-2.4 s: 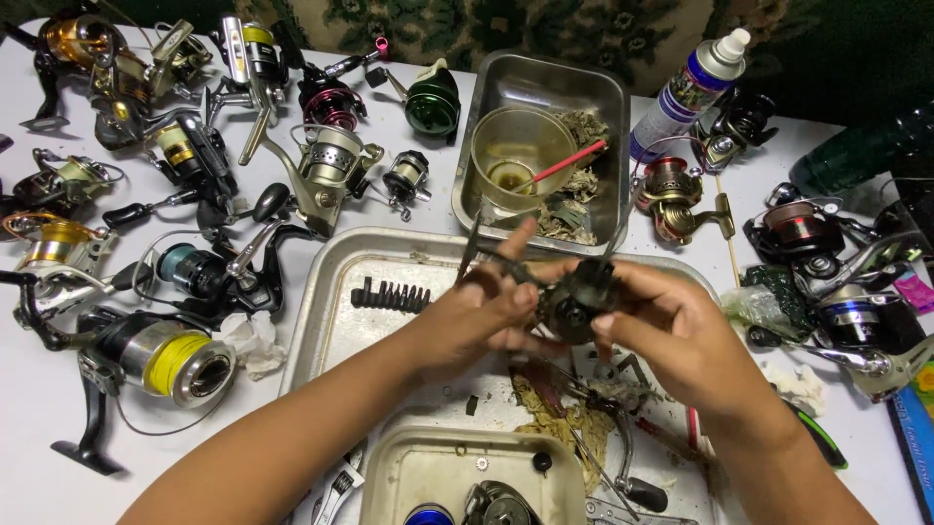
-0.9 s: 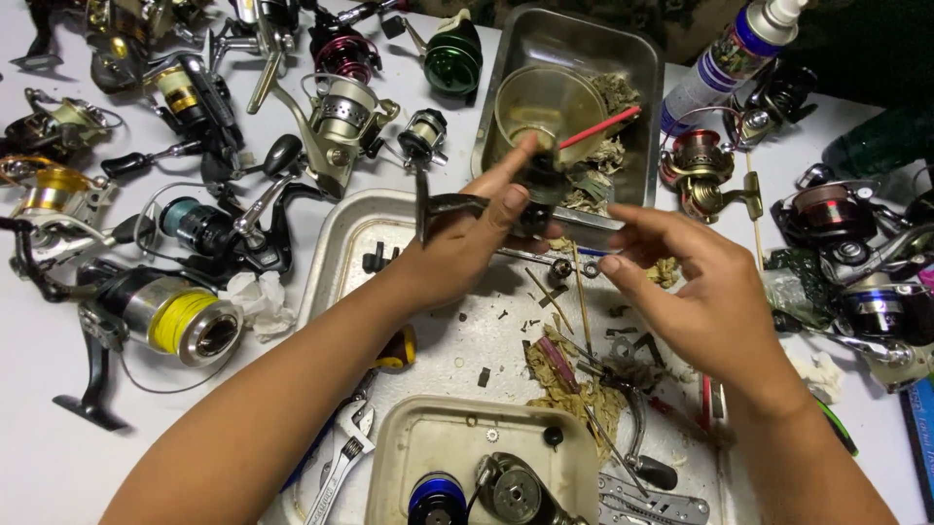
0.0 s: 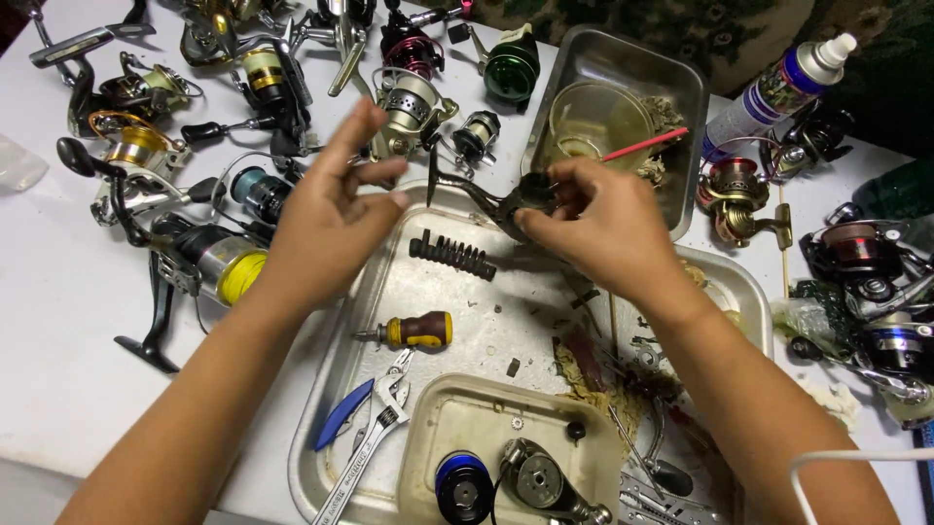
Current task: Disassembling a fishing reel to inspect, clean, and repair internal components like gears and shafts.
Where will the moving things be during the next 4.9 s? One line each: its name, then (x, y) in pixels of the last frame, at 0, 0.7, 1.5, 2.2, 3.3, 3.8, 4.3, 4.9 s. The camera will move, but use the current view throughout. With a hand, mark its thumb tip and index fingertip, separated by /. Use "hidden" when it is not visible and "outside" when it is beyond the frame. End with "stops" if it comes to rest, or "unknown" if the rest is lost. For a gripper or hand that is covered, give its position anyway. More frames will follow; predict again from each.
dark fishing reel body: (521, 209) (489, 212) (546, 177) stops
brass pinion shaft with bearing: (605, 271) (605, 271) (605, 271) (605, 276) (661, 247) (658, 253) stops
left hand: (406, 201)/(364, 94) (393, 206)/(385, 148) (589, 159)/(598, 82) (601, 196)/(629, 155) (629, 258)/(634, 254) stops
right hand: (521, 219)/(546, 173) (488, 216)/(512, 178) (627, 268)/(615, 254) (615, 270)/(614, 257) (683, 252)/(679, 237) (663, 277)/(662, 237) (659, 277)/(657, 249) (661, 277)/(664, 248)

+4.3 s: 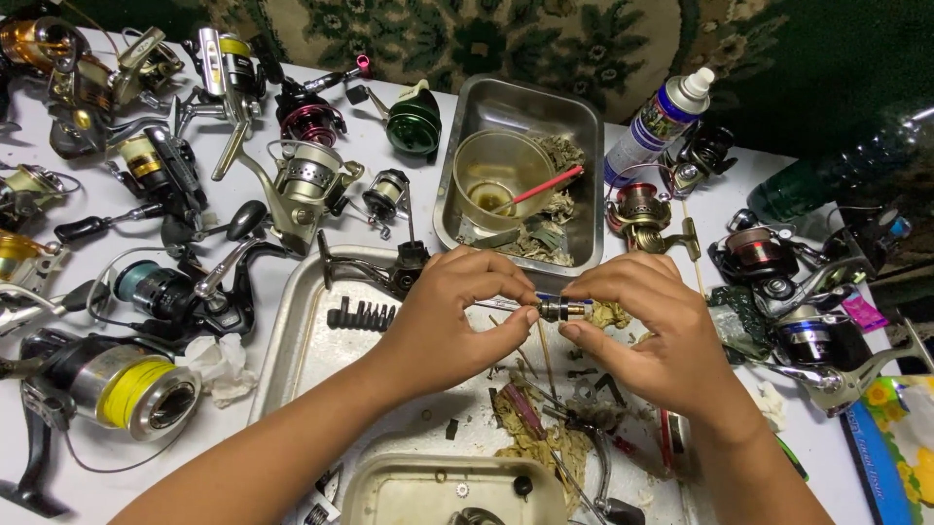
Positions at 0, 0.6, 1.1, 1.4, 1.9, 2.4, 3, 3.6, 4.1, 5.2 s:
left hand: (529, 314)/(533, 314) (528, 312)/(537, 309) (537, 317)/(542, 312) (537, 315)/(542, 311) (534, 316)/(539, 313) (533, 313)/(536, 304) (543, 329)/(538, 281) (541, 322)/(537, 300) stops
right hand: (565, 325)/(559, 297) (566, 326)/(563, 297) (559, 340)/(568, 302) (560, 337)/(569, 301) (561, 347)/(571, 289) (564, 332)/(568, 296) (577, 315)/(579, 302) (563, 323)/(564, 312) (563, 326)/(565, 315) (565, 330)/(565, 323)

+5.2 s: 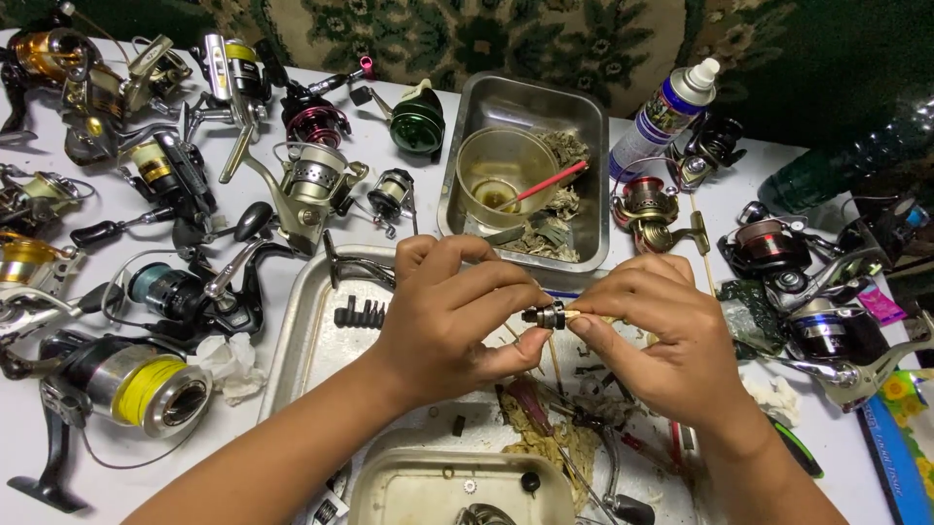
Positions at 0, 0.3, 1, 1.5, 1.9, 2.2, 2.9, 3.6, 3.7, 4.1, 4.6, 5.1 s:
left hand: (546, 321)/(537, 298) (548, 323)/(537, 300) (550, 326)/(541, 303) (555, 332)/(556, 303) (554, 328)/(554, 307) (552, 331)/(552, 313) (555, 332)/(554, 318) (549, 337)/(548, 317) (551, 337)/(548, 317) (554, 336)/(552, 319) stops

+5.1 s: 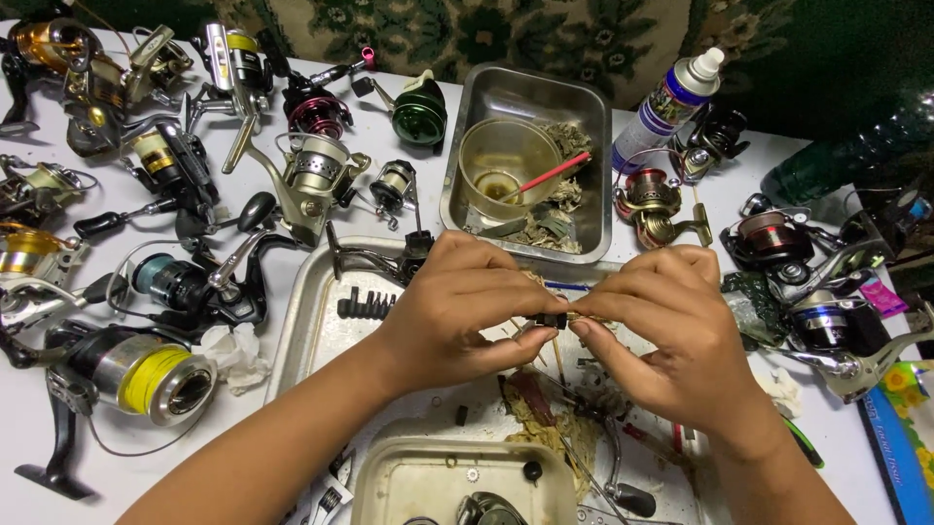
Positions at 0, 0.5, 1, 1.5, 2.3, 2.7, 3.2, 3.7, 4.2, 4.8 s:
brass pinion shaft with bearing: (552, 319) (549, 325) (549, 322) (561, 305) (564, 294) (565, 296) (564, 288) (552, 296) (548, 303) (547, 304)
small black ring collar: (562, 319) (562, 326) (563, 323) (577, 307) (577, 296) (578, 296) (576, 289) (561, 296) (557, 303) (557, 305)
left hand: (556, 325)/(559, 307) (558, 332)/(562, 311) (553, 332)/(559, 312) (554, 337)/(562, 275) (548, 310)/(545, 292) (548, 312)/(545, 297) (547, 303)/(547, 285) (551, 319)/(560, 278) (548, 322)/(556, 285) (544, 318)/(557, 290)
right hand: (571, 323)/(577, 314) (569, 325)/(574, 324) (570, 322)/(574, 319) (584, 310)/(592, 312) (577, 318)/(584, 281) (577, 318)/(580, 281) (586, 306)/(593, 286) (575, 307)/(579, 302) (570, 309)/(576, 305) (568, 313)/(572, 312)

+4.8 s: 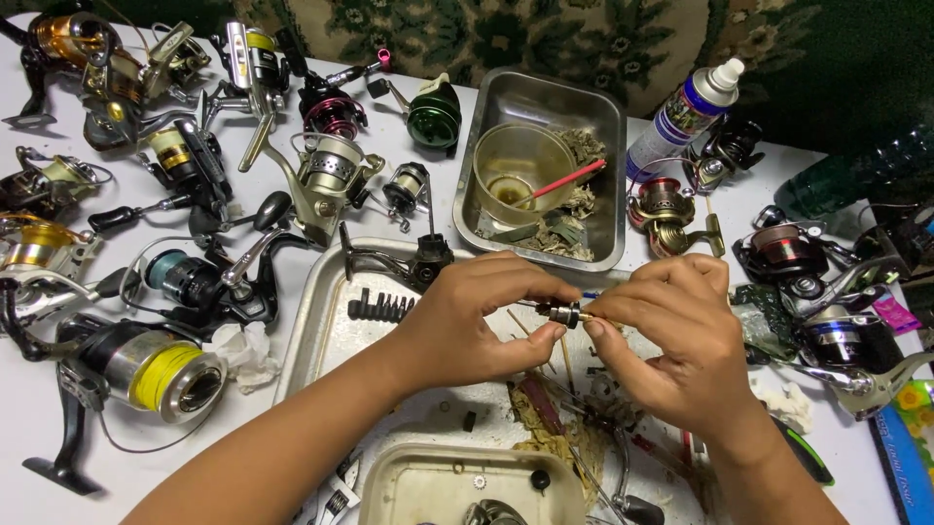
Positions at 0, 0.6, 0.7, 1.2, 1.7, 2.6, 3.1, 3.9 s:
small black ring collar: (574, 315) (572, 319) (572, 319) (574, 322) stops
left hand: (560, 327)/(574, 300) (560, 334)/(575, 306) (560, 333)/(575, 305) (561, 333)/(576, 305) (560, 335)/(575, 307) (566, 340)/(579, 315) (567, 347)/(579, 318) (564, 340)/(580, 309)

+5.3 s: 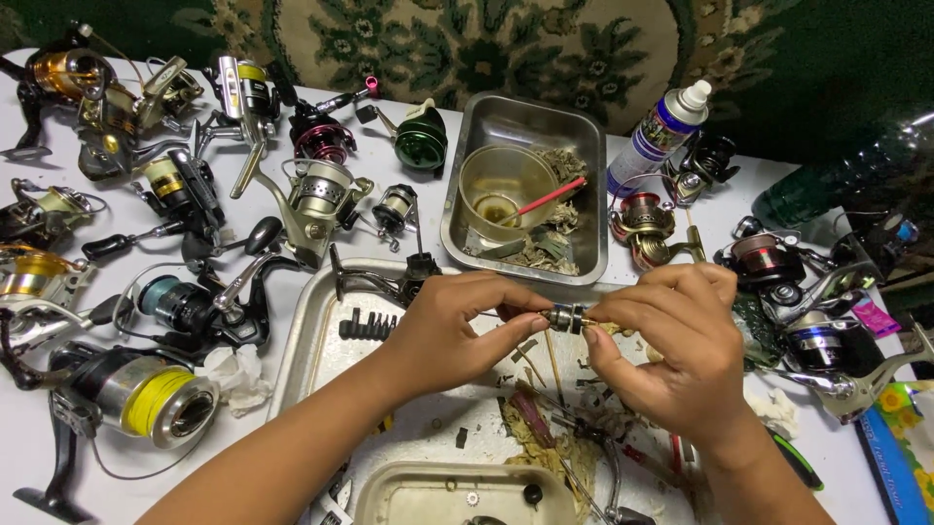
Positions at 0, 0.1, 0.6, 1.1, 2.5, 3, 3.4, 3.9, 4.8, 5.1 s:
brass pinion shaft with bearing: (563, 316) (562, 315) (563, 317) (563, 309) (473, 209) (475, 211) (486, 218) (551, 311) (560, 331) (562, 335)
small black ring collar: (576, 318) (576, 315) (576, 319) (593, 313) (540, 327) (494, 335) (496, 334) (489, 413) stops
left hand: (543, 327)/(549, 309) (541, 324)/(547, 306) (544, 328)/(547, 310) (541, 316)/(546, 305) (460, 228)/(474, 219) (459, 229)/(474, 219) (471, 236)/(486, 229) (533, 315)/(538, 320) (544, 332)/(546, 329) (545, 335)/(546, 334)
right hand: (587, 322)/(595, 323) (584, 328)/(590, 319) (572, 340)/(579, 306) (589, 330)/(595, 299) (546, 346)/(536, 318) (500, 346)/(496, 329) (517, 340)/(509, 318) (571, 338)/(578, 293) (567, 342)/(569, 325) (566, 346)/(564, 333)

